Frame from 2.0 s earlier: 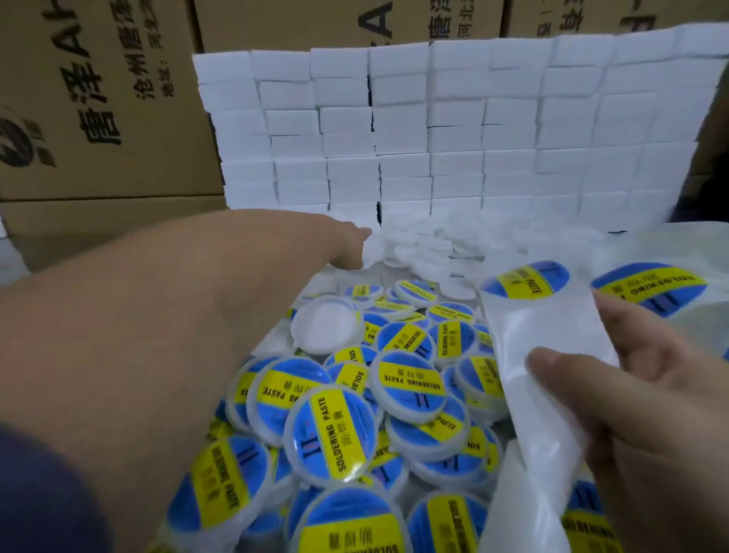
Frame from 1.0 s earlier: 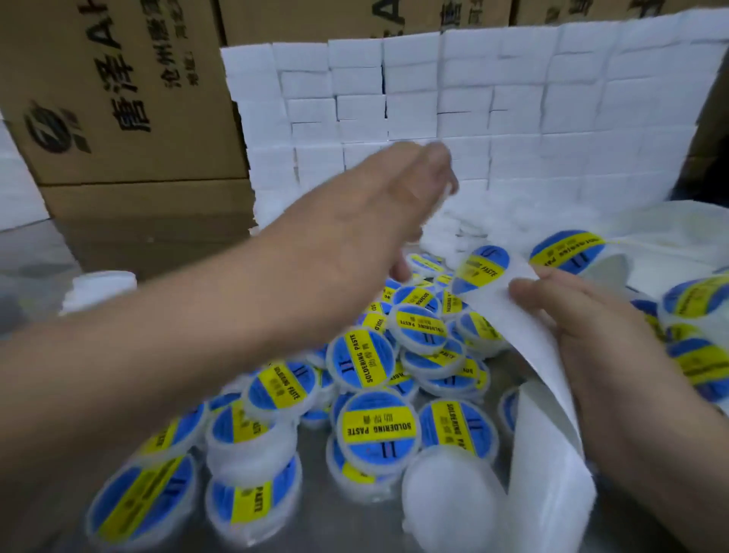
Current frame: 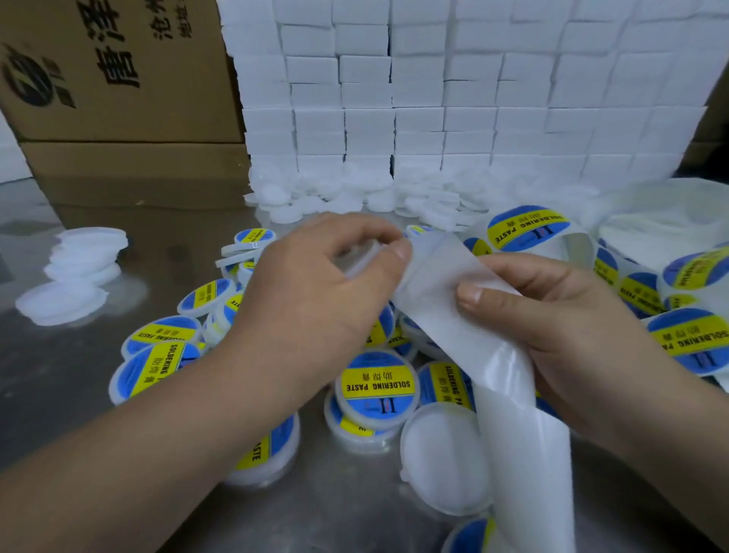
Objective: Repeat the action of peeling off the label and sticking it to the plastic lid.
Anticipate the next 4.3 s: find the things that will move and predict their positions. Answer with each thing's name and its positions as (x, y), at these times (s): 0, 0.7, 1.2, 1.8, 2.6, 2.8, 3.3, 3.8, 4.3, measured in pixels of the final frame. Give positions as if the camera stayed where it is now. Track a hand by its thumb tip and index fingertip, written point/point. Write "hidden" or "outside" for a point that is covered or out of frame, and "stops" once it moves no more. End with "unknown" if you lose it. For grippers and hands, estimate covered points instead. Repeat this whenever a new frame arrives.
white label backing strip: (496, 365) (503, 355) (523, 363) (502, 379) (482, 394) (482, 394) (466, 387) (492, 314) (445, 301)
round translucent plastic lid: (360, 259) (321, 232) (354, 256) (371, 245) (393, 269) (392, 269) (380, 262) (330, 249) (355, 312)
round blue and yellow label: (431, 252) (412, 226) (454, 262) (426, 278) (403, 273) (400, 274) (385, 265) (333, 247) (355, 310)
left hand: (423, 238)/(423, 243) (379, 199)/(380, 203) (447, 266)/(406, 203) (362, 208)/(407, 165) (415, 255)/(435, 216) (421, 262)/(441, 219) (411, 237)/(432, 215) (350, 201)/(347, 207) (356, 258)/(348, 208)
right hand: (465, 303)/(421, 275) (484, 292)/(454, 303) (486, 267)/(469, 281) (464, 295)/(459, 304) (464, 335)/(419, 294) (462, 332)/(415, 296) (429, 317)/(411, 259) (583, 230)/(559, 198) (553, 271)/(526, 211)

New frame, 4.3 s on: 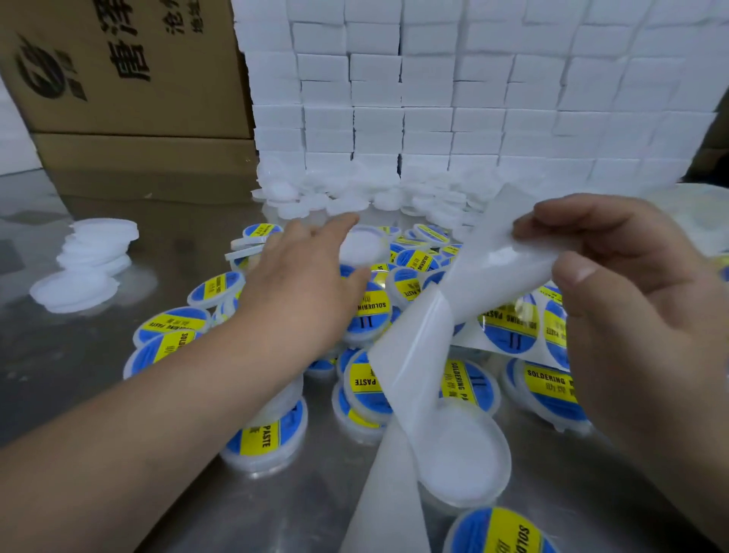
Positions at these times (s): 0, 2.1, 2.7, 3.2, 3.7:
white label backing strip: (456, 296) (367, 189) (439, 272) (439, 259) (465, 299)
round blue and yellow label: hidden (472, 54) (527, 212) (509, 184) (522, 206)
round blue and yellow label: hidden (530, 25) (571, 185) (573, 127) (569, 135)
right hand: (563, 268)/(539, 210) (560, 229)/(568, 240) (511, 252)/(536, 276) (509, 240)/(568, 117) (492, 252)/(511, 159)

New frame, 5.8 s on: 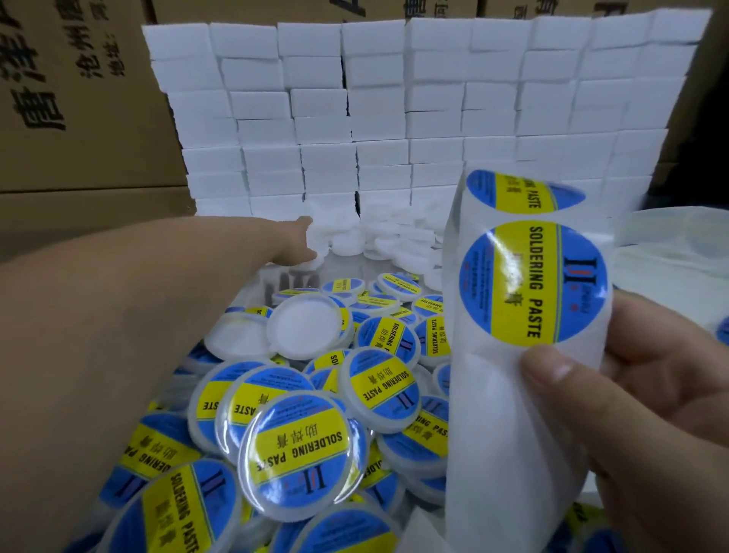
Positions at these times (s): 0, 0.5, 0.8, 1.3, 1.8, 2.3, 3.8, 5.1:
white label backing strip: hidden (511, 410) (508, 417) (501, 449) (488, 384) (510, 402) (470, 455) outside
round translucent plastic lid: hidden hidden hidden hidden hidden hidden (115, 296) (272, 320)
round blue and yellow label: hidden (529, 284) (544, 268) (527, 279) (509, 271) (548, 247) (256, 240) (440, 382)
round blue and yellow label: hidden (525, 189) (551, 173) (534, 185) (509, 195) (545, 180) (376, 265) hidden
left hand: (313, 252)/(304, 224) (324, 247)/(314, 238) (329, 151)/(333, 145) (479, 355)/(498, 299) unknown

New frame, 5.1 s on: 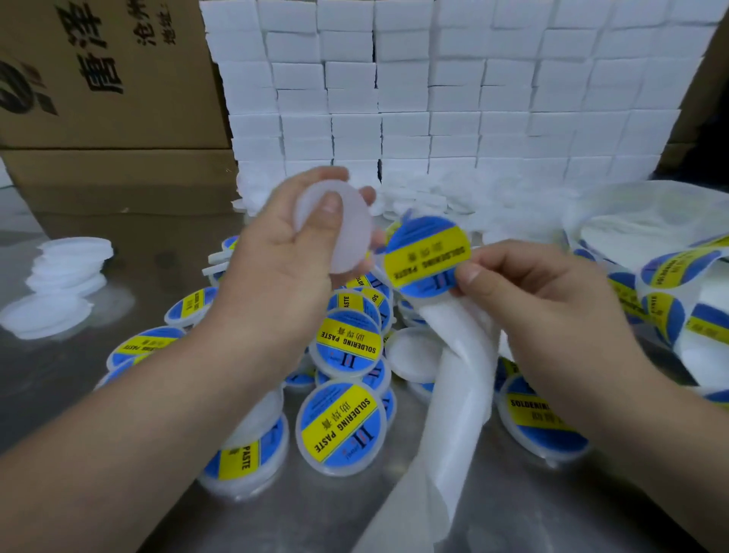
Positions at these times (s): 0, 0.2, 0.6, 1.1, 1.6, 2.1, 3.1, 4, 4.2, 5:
white label backing strip: (467, 353) (460, 365) (459, 374) (465, 379) (468, 377) (467, 383) (452, 402) (471, 392) (452, 375) (446, 307)
round translucent plastic lid: (334, 226) (352, 239) (379, 258) (394, 276) (394, 276) (395, 280) (419, 297) (442, 282) (410, 264) hidden
round blue and yellow label: (427, 257) (406, 275) (401, 277) (400, 280) (401, 282) (400, 285) (421, 299) (444, 282) (413, 264) hidden
left hand: (334, 185)/(355, 169) (357, 208)/(381, 176) (391, 236)/(424, 215) (433, 274)/(452, 227) (429, 275)/(446, 233) (422, 273)/(451, 239) (467, 278)/(462, 236) (449, 309)/(459, 227) (401, 277)/(425, 216) (404, 288)/(423, 220)
right hand: (436, 264)/(436, 278) (424, 284)/(422, 304) (421, 294)/(419, 314) (440, 295)/(413, 302) (422, 285)/(420, 308) (420, 290)/(416, 311) (451, 277)/(462, 325) (473, 249)/(486, 316) (479, 252)/(451, 313) (451, 300)/(465, 195)

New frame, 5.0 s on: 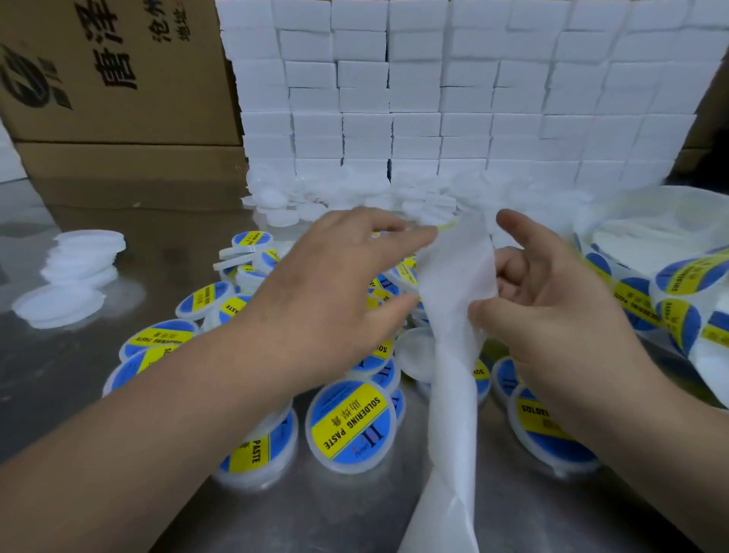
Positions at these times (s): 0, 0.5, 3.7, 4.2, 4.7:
white label backing strip: (458, 308) (460, 318) (468, 318) (456, 352) (455, 364)
round translucent plastic lid: hidden hidden (442, 99) (420, 274) (391, 303)
round blue and yellow label: hidden hidden (486, 237) (457, 241) (430, 287)
left hand: (416, 287)/(437, 219) (413, 274)/(471, 228) (458, 95)/(457, 85) (464, 262)/(470, 236) (459, 297)/(449, 284)
right hand: (463, 301)/(480, 195) (497, 240)/(442, 265) (472, 276)/(456, 246) (442, 279)/(432, 280) (440, 316)/(413, 296)

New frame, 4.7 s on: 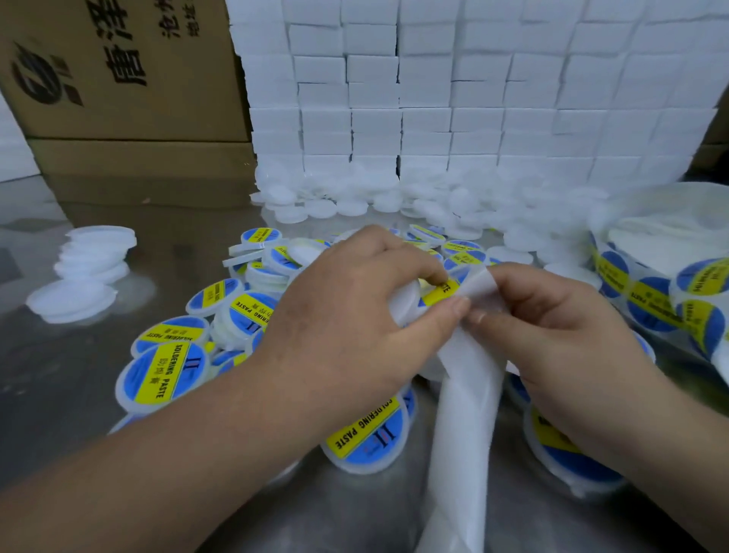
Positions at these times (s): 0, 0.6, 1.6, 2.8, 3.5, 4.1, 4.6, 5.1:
white label backing strip: (469, 365) (491, 316) (520, 353) (492, 373) (494, 377) (490, 387) (496, 393) (478, 343)
round translucent plastic lid: (404, 302) (316, 221) (331, 229) (414, 259) (415, 264) (435, 282) (447, 299) (366, 236)
round blue and yellow label: (444, 286) (389, 219) (479, 241) (421, 267) (421, 270) (437, 285) (448, 300) (368, 236)
left hand: (475, 296)/(464, 282) (360, 185)/(370, 209) (407, 214)/(366, 217) (427, 247)/(447, 205) (432, 258)/(450, 209) (459, 258)/(477, 207) (455, 275)/(493, 244) (348, 204)/(371, 204)
right hand: (454, 315)/(427, 295) (515, 303)/(484, 205) (485, 257)/(486, 266) (459, 323)/(438, 305) (457, 321)/(417, 297) (476, 288)/(435, 285) (477, 277)/(461, 306) (505, 267)/(465, 265)

